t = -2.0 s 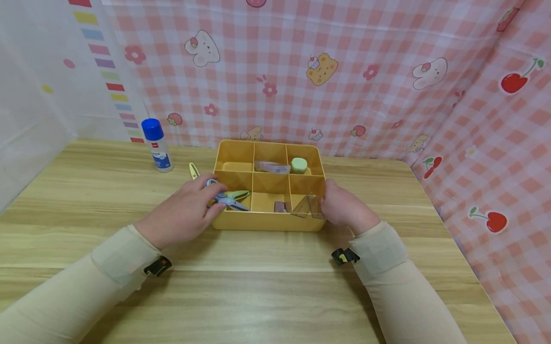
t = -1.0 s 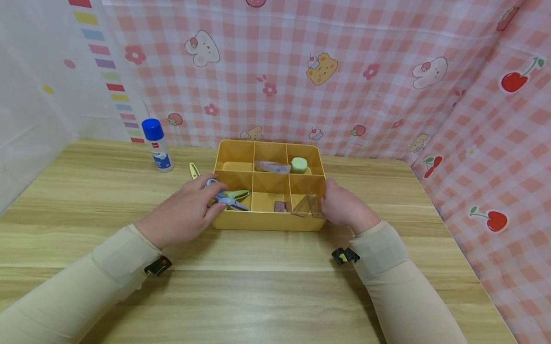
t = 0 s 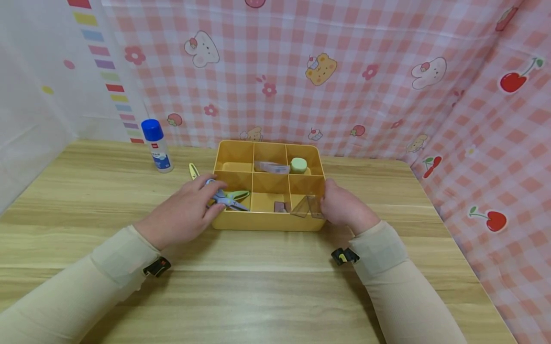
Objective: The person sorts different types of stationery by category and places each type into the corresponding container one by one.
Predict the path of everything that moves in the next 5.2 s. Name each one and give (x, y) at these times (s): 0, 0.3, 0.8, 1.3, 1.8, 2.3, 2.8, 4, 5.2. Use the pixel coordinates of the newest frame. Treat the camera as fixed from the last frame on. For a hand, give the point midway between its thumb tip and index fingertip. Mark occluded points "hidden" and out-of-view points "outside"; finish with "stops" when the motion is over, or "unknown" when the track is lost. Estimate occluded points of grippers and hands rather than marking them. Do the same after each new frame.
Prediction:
yellow scissors: (195, 173) (195, 173) (195, 173) (195, 173) (195, 173) (195, 173) (195, 183) (192, 187) (191, 175)
left hand: (227, 194) (227, 194) (227, 193) (224, 188) (206, 173) (206, 190) (205, 194) (201, 196) (200, 188)

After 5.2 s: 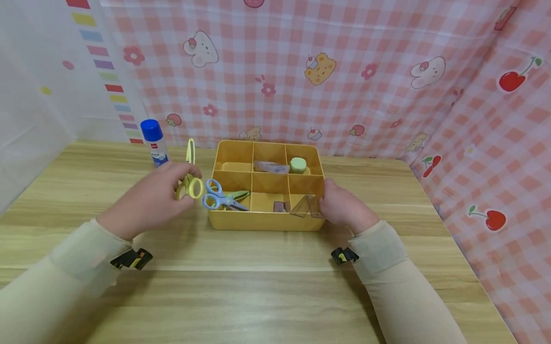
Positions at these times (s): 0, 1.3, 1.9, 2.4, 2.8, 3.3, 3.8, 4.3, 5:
yellow scissors: (189, 175) (212, 188) (215, 192) (219, 199) (224, 201) stops
left hand: (200, 188) (217, 204) (211, 203) (211, 205) (215, 202) (221, 204) (227, 195) (225, 192) (184, 142)

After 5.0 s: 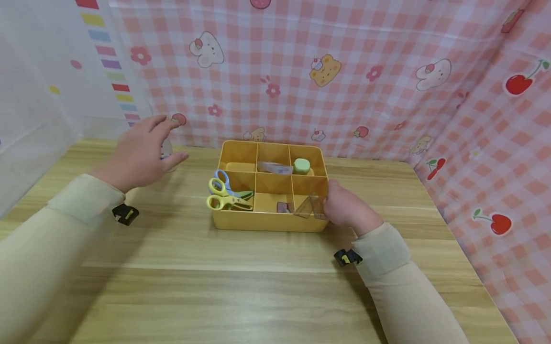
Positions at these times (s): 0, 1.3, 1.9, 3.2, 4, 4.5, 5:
glue bottle with blue cap: (165, 149) (164, 147) (165, 147) (203, 124) (232, 138) (235, 144) (237, 152)
left hand: (189, 141) (176, 136) (176, 138) (213, 116) (239, 130) (242, 137) (245, 141)

